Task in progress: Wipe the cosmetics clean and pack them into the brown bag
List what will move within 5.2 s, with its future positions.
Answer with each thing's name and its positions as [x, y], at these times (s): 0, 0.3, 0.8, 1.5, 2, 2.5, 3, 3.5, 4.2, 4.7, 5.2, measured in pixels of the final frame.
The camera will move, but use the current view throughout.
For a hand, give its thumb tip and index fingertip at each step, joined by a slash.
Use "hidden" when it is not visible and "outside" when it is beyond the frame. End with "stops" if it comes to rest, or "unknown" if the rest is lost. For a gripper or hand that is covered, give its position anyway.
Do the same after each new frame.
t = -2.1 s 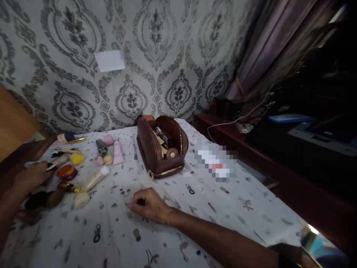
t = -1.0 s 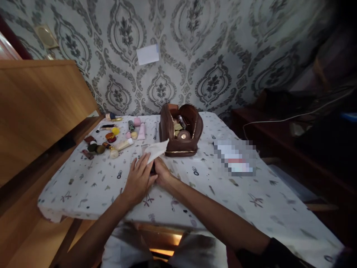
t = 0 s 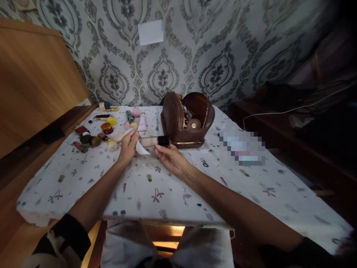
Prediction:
white wipe: [140, 148] [149, 159] [149, 161] [144, 154] [150, 162] [151, 139] [143, 132] [146, 141] [140, 152] [137, 147] [139, 147]
beige foundation bottle with black cap: [155, 141] [158, 144] [157, 157] [152, 152] [158, 155] [158, 154] [152, 150] [158, 144] [148, 153] stops
left hand: [140, 133]/[139, 141] [150, 138]/[149, 148] [154, 140]/[157, 142] [144, 135]/[146, 140] [156, 141]/[156, 143] [149, 141]/[145, 125] [142, 131]/[144, 142] [155, 144]/[151, 136] [140, 130]/[145, 139] [133, 126]/[142, 139] [132, 126]/[145, 135]
right hand: [154, 147]/[159, 143] [159, 139]/[159, 141] [150, 152]/[153, 159] [148, 155]/[150, 152] [149, 155]/[151, 150] [154, 154]/[156, 144] [149, 157]/[149, 143] [157, 147]/[161, 139] [149, 158]/[147, 149] [150, 153]/[146, 147] [153, 148]/[146, 150]

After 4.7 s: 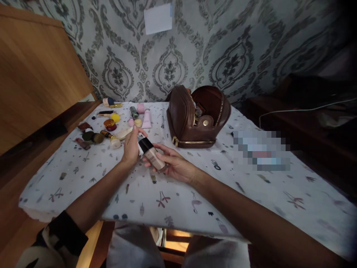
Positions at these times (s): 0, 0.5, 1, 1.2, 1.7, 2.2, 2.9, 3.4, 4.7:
white wipe: [140, 146] [143, 145] [140, 146] [140, 146] [156, 138] [177, 146] [151, 134] [170, 150] [162, 146]
beige foundation bottle with black cap: [152, 154] [154, 152] [151, 153] [152, 153] [159, 150] [163, 137] [160, 151] [160, 138] [165, 140]
left hand: [136, 122]/[145, 137] [135, 123]/[149, 132] [137, 124]/[144, 137] [136, 123]/[144, 138] [155, 139]/[161, 132] [174, 164]/[187, 161] [153, 134]/[153, 130] [173, 156]/[172, 154] [164, 147]/[161, 149]
right hand: [154, 153]/[150, 146] [158, 147]/[150, 149] [154, 150]/[149, 148] [155, 150]/[148, 152] [159, 145]/[158, 144] [167, 140]/[160, 140] [159, 145]/[158, 143] [165, 136]/[164, 143] [165, 140]/[169, 140]

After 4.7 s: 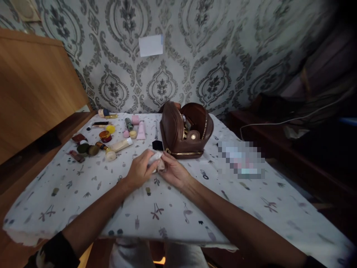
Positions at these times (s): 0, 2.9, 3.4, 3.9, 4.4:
white wipe: [156, 159] hidden [151, 169] [132, 148] [122, 134]
right hand: [158, 153]/[162, 153] [200, 126]/[200, 122] [171, 140]/[178, 147] [136, 151]/[145, 166] [134, 160]/[144, 173]

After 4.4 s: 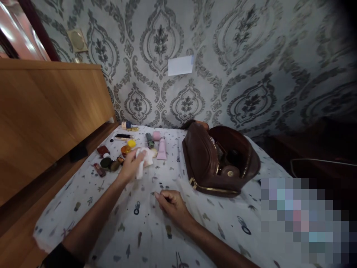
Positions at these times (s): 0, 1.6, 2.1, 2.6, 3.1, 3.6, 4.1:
white wipe: [144, 159] hidden hidden hidden [174, 189] [181, 196] [176, 201]
amber bottle with white cap: [104, 152] hidden hidden [155, 178] [169, 189] [179, 190] [174, 186]
right hand: [155, 192]/[165, 209] [153, 200]/[162, 213] [153, 203]/[160, 214] [165, 195]/[161, 168] [183, 182]/[166, 193] [197, 190]/[174, 187] [192, 180]/[171, 183]

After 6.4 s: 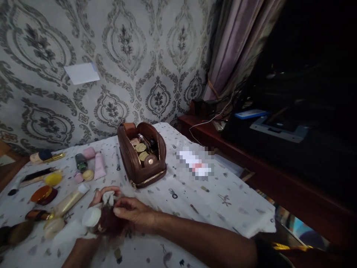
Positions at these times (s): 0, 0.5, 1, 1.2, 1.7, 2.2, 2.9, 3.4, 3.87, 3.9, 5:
white wipe: hidden [119, 226] [118, 213] [117, 216] [110, 217] [103, 211] [105, 218] [103, 222] [107, 204] [108, 204] [103, 197]
amber bottle with white cap: [104, 220] [115, 201] [105, 200] [108, 202] [116, 208] [115, 206] [119, 193] [116, 198] [118, 193] [119, 193] [115, 200]
right hand: [116, 210]/[115, 210] [123, 196]/[121, 199] unknown

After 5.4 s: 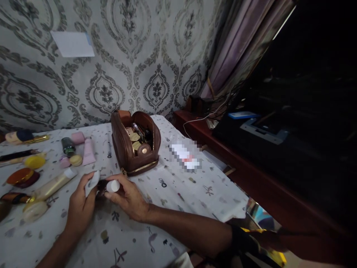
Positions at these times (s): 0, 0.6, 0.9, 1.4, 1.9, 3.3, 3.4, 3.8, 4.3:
white wipe: [92, 182] [108, 181] [102, 178] [103, 184] [103, 191] [100, 195] [98, 195] [116, 197] [136, 175]
amber bottle with white cap: [104, 188] [111, 188] [107, 189] [107, 188] [108, 192] [111, 195] [109, 200] [135, 180] [155, 143]
left hand: [96, 183]/[97, 174] [104, 189]/[109, 172] [102, 182]/[108, 171] [104, 186]/[111, 182] [114, 202]/[116, 181] [113, 199]/[112, 186] [107, 193]/[111, 189] [120, 175]/[127, 165] [141, 165]/[146, 155]
right hand: [104, 195]/[104, 182] [107, 196]/[104, 181] [104, 199]/[101, 180] [111, 192]/[108, 183] [109, 189]/[110, 183] [110, 189]/[116, 187] [111, 189]/[116, 186] [140, 167]/[139, 163] [164, 130]/[162, 127]

